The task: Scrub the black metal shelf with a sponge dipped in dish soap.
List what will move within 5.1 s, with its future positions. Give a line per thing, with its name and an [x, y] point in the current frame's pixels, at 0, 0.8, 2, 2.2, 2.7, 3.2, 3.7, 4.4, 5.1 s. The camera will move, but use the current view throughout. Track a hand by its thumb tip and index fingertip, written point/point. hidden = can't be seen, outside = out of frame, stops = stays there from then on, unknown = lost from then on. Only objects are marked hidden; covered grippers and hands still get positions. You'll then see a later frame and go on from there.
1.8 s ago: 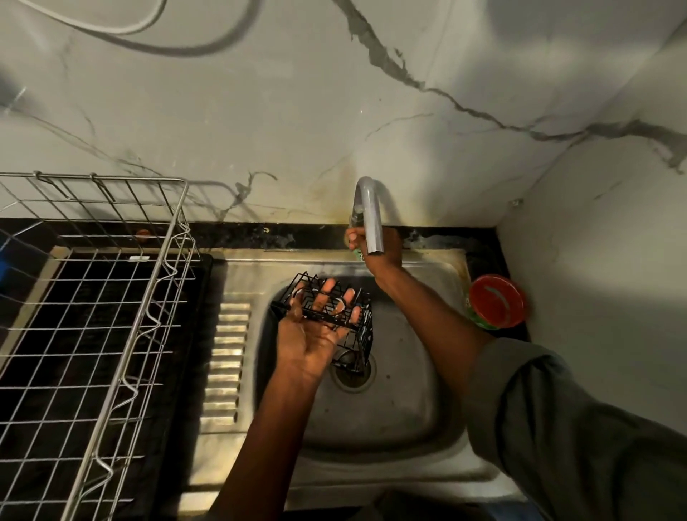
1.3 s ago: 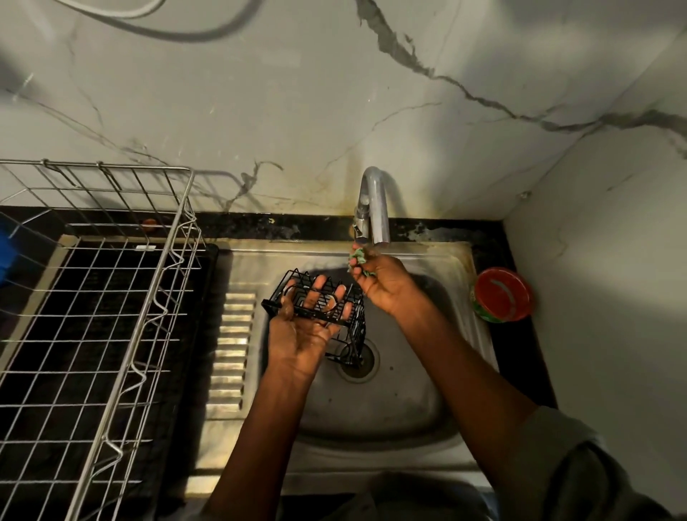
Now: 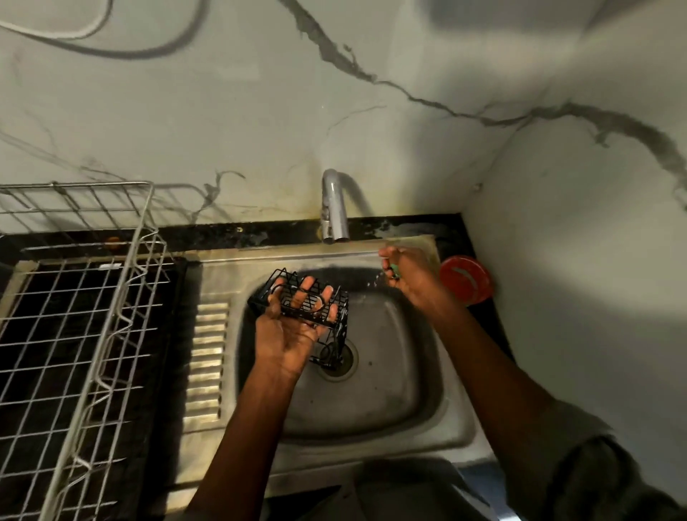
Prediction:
black metal wire shelf: [308, 312] [358, 314] [370, 318] [368, 319] [387, 318] [385, 315] [377, 323] [334, 323] [322, 312]
green scrub sponge: [394, 270] hidden hidden hidden hidden hidden [435, 269] hidden hidden
red dish soap tub: [465, 280] [465, 280] [458, 275] [458, 272] [454, 273] [458, 271] [398, 287] [377, 314] [375, 312]
left hand: [285, 291]/[293, 277] [338, 289]/[347, 276] [351, 293]/[364, 282] [349, 295]/[360, 283] [379, 294]/[386, 287] [356, 287]/[384, 289] [351, 291]/[373, 299] [327, 301]/[330, 298] [311, 297]/[319, 291]
right hand: [388, 253]/[380, 257] [459, 246]/[462, 260] [468, 271]/[470, 268] [464, 272]/[468, 270] [469, 269]/[470, 267] [469, 260]/[470, 255] [434, 282]/[426, 260] [384, 308]/[394, 307] [386, 325]/[396, 322]

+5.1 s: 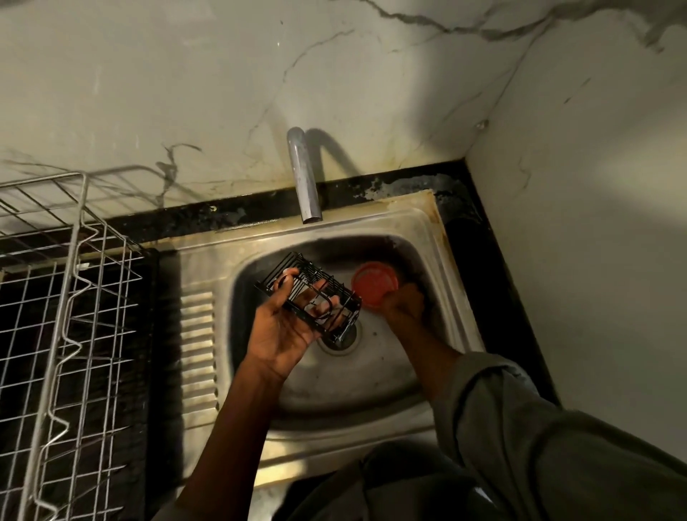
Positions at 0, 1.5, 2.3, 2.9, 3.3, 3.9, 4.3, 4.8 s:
black metal wire shelf: [311, 297] [364, 341] [367, 326] [331, 323] [343, 321] [352, 327] [366, 353] [350, 321]
green scrub sponge: hidden [321, 285] [371, 261] [338, 316] [377, 284] [384, 268] [358, 305] [367, 315]
red dish soap tub: [375, 285] [482, 262] stops
left hand: [295, 283]/[307, 273] [295, 281]/[358, 271] [287, 286]/[346, 265] [258, 287]/[342, 273] [284, 290]/[347, 271] [299, 286]/[342, 266] [327, 290]/[377, 286] [308, 295]/[358, 280]
right hand: [388, 298]/[399, 292] [334, 286]/[322, 275] [367, 275]/[364, 255] [353, 322]/[333, 312] [369, 293]/[364, 275] [387, 262]/[387, 249] [372, 302]/[350, 284] [369, 323]/[360, 294]

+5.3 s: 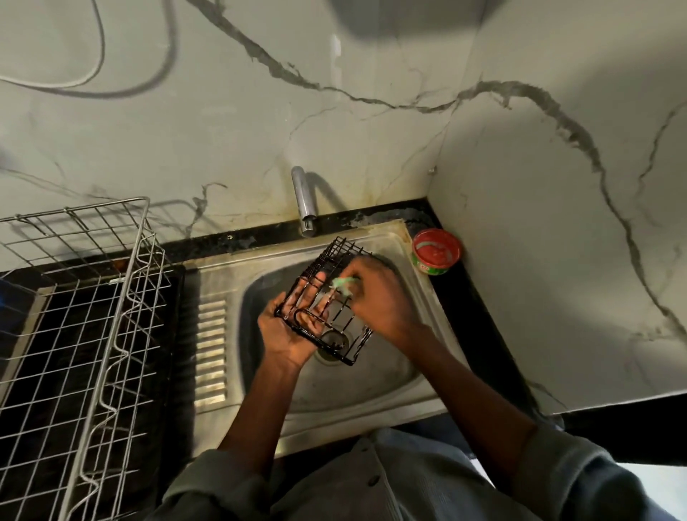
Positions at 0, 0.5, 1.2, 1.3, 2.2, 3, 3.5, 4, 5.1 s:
black metal wire shelf: [327, 301] [329, 300] [340, 299] [346, 300] [341, 299] [334, 283] [347, 289] [332, 288] [333, 284]
green scrub sponge: [343, 285] [360, 280] [378, 275] [385, 275] [341, 263] [312, 286] [309, 288] [350, 287] [392, 267]
left hand: [291, 297]/[315, 279] [287, 301]/[306, 288] [297, 305]/[313, 308] [307, 315]/[331, 310] [328, 266]/[341, 258] [297, 290]/[295, 280] [289, 286]/[299, 274] [285, 292]/[307, 273] [285, 286]/[305, 265]
right hand: [349, 295]/[345, 282] [363, 285]/[365, 274] [382, 280]/[373, 277] [385, 278]/[378, 273] [343, 267]/[339, 256] [310, 293]/[309, 284] [307, 298]/[307, 284] [344, 292]/[348, 286] [394, 269]/[400, 261]

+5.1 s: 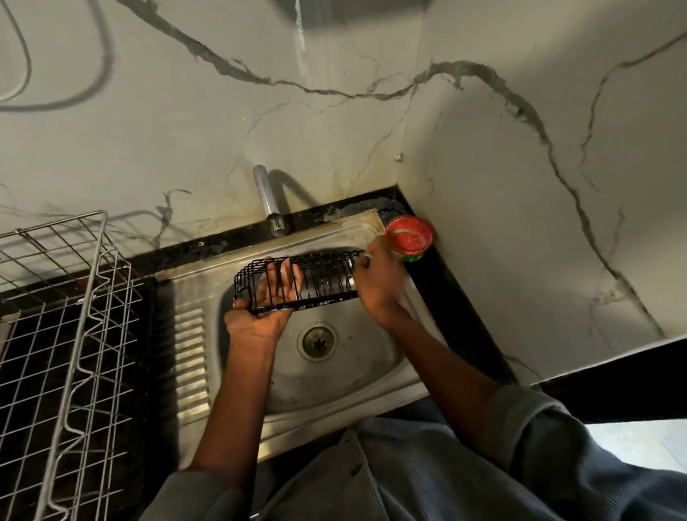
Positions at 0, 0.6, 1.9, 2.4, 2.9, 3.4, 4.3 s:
black metal wire shelf: [304, 281] [309, 289] [306, 283] [307, 286] [315, 282] [317, 277] [309, 294]
green scrub sponge: [363, 258] [371, 277] [351, 273] [367, 277] [329, 249] [328, 275] [273, 303]
left hand: [255, 288]/[274, 265] [261, 293]/[280, 273] [257, 300]/[275, 275] [262, 296]/[278, 271] [272, 291]/[285, 267] [268, 295]/[286, 268] [252, 285]/[292, 274]
right hand: [365, 260]/[370, 252] [377, 288]/[371, 270] [360, 290]/[346, 267] [374, 286]/[365, 275] [343, 266]/[332, 251] [340, 290]/[332, 277] [287, 313]/[280, 294]

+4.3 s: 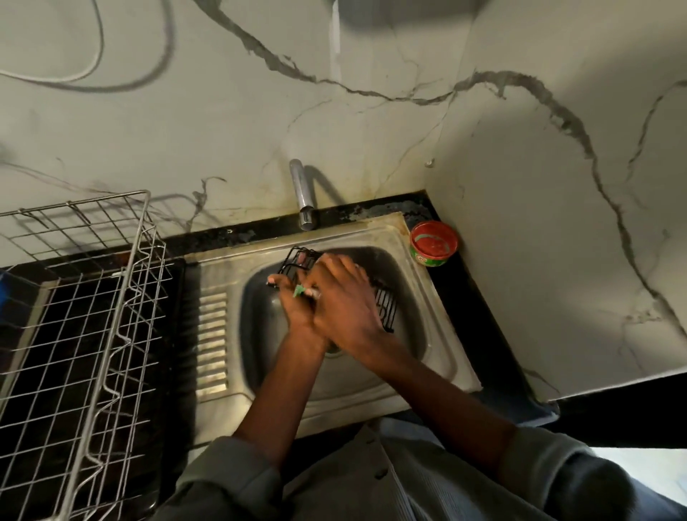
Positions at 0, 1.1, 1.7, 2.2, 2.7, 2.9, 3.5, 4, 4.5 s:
black metal wire shelf: [335, 287] [330, 303] [319, 282] [321, 285] [331, 281] [333, 276] [333, 275] [329, 273] [340, 277]
green scrub sponge: [302, 291] [328, 272] [364, 272] [367, 275] [379, 276] [382, 270] [391, 260] [345, 266] [322, 271]
left hand: [281, 273]/[321, 266] [290, 264]/[344, 267] [258, 276]/[299, 260] [293, 269]/[310, 267] [288, 260]/[285, 267] [274, 256]/[275, 266] [278, 263]/[294, 266] [274, 269]/[291, 270] [287, 274]/[301, 273]
right hand: [315, 302]/[310, 283] [337, 276]/[326, 266] [366, 270]/[358, 275] [374, 276]/[368, 278] [381, 274]/[376, 274] [383, 269]/[379, 268] [394, 268]/[392, 250] [339, 271]/[338, 251] [331, 279]/[317, 261]

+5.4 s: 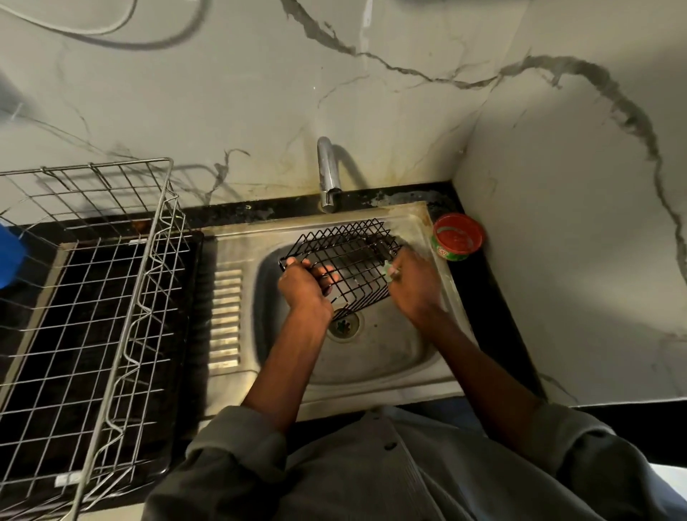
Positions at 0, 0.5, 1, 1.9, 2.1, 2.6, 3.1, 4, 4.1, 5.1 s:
black metal wire shelf: [343, 266] [359, 262] [357, 263] [358, 274] [364, 264] [359, 266] [353, 269] [337, 263] [343, 269] [340, 271]
green scrub sponge: [391, 271] [319, 259] [314, 260] [398, 239] [345, 245] [365, 250] [398, 258] [357, 263] [378, 246] [398, 277]
left hand: [298, 267]/[311, 263] [307, 255]/[320, 249] [298, 260]/[315, 259] [309, 261]/[324, 265] [309, 258]/[325, 262] [307, 268]/[316, 263] [304, 271]/[316, 266] [303, 244]/[316, 259] [321, 242]/[326, 259] [358, 273]/[350, 289]
right hand: [396, 282]/[395, 270] [322, 259]/[320, 253] [325, 267]/[319, 257] [400, 241]/[410, 226] [356, 258]/[350, 244] [373, 265]/[369, 251] [403, 276]/[404, 259] [360, 256]/[356, 247] [387, 241]/[379, 237] [389, 268]/[386, 264]

